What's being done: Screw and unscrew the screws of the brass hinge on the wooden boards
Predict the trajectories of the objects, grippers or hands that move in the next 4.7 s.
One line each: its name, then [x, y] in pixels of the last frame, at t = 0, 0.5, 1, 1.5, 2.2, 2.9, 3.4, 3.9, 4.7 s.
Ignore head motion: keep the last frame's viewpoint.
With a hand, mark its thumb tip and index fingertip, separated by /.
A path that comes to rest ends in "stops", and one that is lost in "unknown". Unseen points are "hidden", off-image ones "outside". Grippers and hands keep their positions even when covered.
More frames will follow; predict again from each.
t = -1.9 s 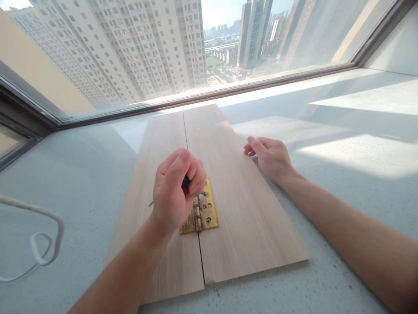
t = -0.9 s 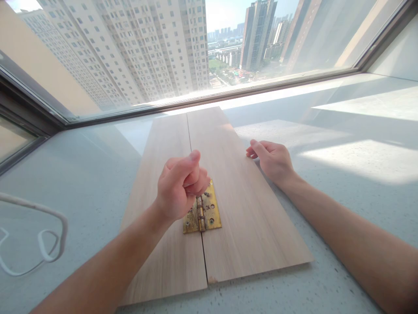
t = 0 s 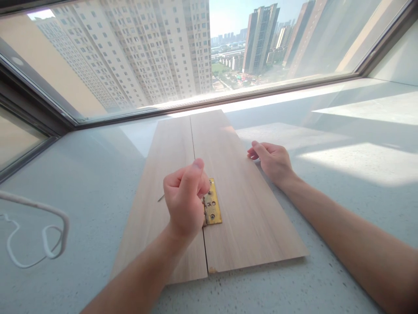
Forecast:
black-handled screwdriver: [194, 178] [199, 174] [196, 173] [193, 191] [203, 188] [200, 191] [196, 190] [205, 185] [197, 191]
metal hinge screw: [206, 190] [205, 190] [193, 195] [190, 195] [199, 194] [197, 195] [193, 195] [199, 194] [194, 196]
left hand: [199, 159]/[188, 196] [187, 140]/[204, 178] [184, 146]/[201, 173] [156, 176]/[164, 184] [151, 180]/[155, 190] [149, 181]/[154, 190] [148, 182]/[151, 192] [146, 182]/[150, 192] [147, 182]/[155, 188]
right hand: [254, 142]/[249, 154] [229, 156]/[229, 152] [201, 176]/[203, 171] [213, 181]/[209, 194] [208, 187]/[217, 186] [213, 181]/[219, 191] [203, 186]/[205, 193] [211, 175]/[213, 183] [202, 181]/[204, 190]

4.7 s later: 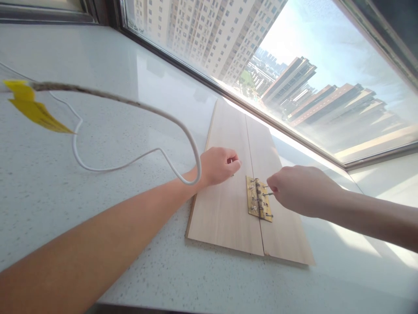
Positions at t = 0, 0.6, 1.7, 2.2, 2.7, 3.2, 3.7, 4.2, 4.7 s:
right hand: [287, 190]/[288, 198] [297, 191]/[295, 203] [298, 192]/[295, 203] [281, 189]/[290, 198] [291, 184]/[291, 194] [289, 188]/[287, 199] [290, 192]/[287, 194] [290, 191]/[290, 199] [277, 191]/[286, 196]

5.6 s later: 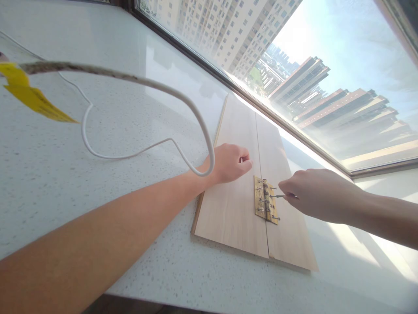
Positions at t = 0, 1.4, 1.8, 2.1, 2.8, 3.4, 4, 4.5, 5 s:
black-handled screwdriver: [286, 196] [304, 196] [312, 204] [315, 200] [305, 192] [299, 200] [299, 195] [299, 197] [304, 197]
long metal screw: hidden hidden hidden hidden [293, 171] [284, 166] [279, 177] [274, 188] [283, 185]
left hand: [250, 162]/[245, 169] [267, 178]/[260, 179] [318, 199]/[312, 199] [307, 180]/[296, 180] [302, 165]/[291, 166] [292, 160]/[283, 161] [300, 193]/[292, 193] [276, 185]/[271, 184] [300, 196]/[301, 198]
right hand: [292, 195]/[305, 202] [307, 184]/[302, 189] [313, 191]/[304, 194] [319, 189]/[309, 192] [308, 185]/[300, 185] [293, 197]/[283, 195] [293, 189]/[289, 188] [293, 191]/[290, 194] [298, 191]/[295, 190]

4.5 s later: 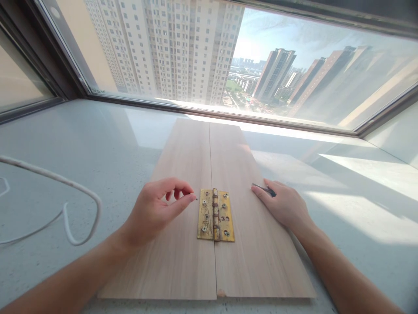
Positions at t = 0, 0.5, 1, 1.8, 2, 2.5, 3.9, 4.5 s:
black-handled screwdriver: [268, 190] [272, 189] [244, 208] [260, 201] [261, 202] [261, 202] [260, 202] [283, 195]
long metal screw: [195, 199] [209, 190] [222, 183] [231, 198] hidden hidden hidden [231, 213]
left hand: [194, 195]/[193, 195] [229, 196]/[232, 198] [218, 179]/[220, 180] [228, 196]/[231, 199] [230, 210]/[231, 215] [228, 213]/[231, 220] [229, 214]/[231, 219] [226, 212]/[230, 214]
right hand: [256, 186]/[262, 190] [259, 185]/[264, 184] [242, 206]/[238, 210] [253, 201]/[248, 203] [252, 201]/[248, 202] [253, 201]/[248, 203] [253, 202]/[249, 204] [272, 195]/[278, 189]

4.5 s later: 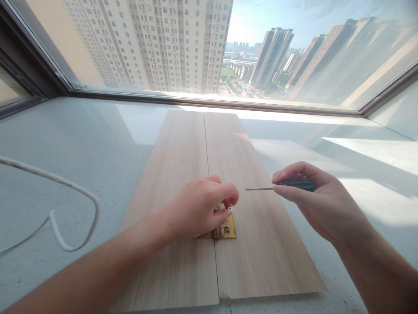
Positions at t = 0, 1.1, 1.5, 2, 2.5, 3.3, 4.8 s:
black-handled screwdriver: [287, 186] [254, 182] [250, 188] hidden hidden hidden [238, 200]
long metal screw: [230, 209] [227, 209] [227, 209] hidden hidden hidden [212, 221]
left hand: [225, 209]/[229, 210] [226, 208]/[228, 207] [227, 208]/[228, 200] [248, 154]/[274, 164] [251, 166]/[276, 174] [250, 172]/[274, 182] [185, 173]/[192, 174]
right hand: [275, 187]/[281, 179] [248, 149]/[261, 187] [239, 157]/[255, 196] [217, 168]/[225, 197] [219, 172]/[221, 192] [216, 180]/[215, 199] [229, 204]/[241, 202]

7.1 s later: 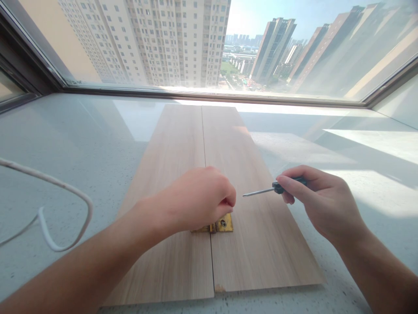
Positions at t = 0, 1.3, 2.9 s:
black-handled screwdriver: [278, 188] [248, 189] hidden
long metal screw: hidden [230, 202] [220, 200]
left hand: [229, 206]/[227, 217] [234, 208]/[228, 210] [190, 149]/[193, 152]
right hand: [278, 176]/[281, 183] [253, 192]/[254, 197] unknown

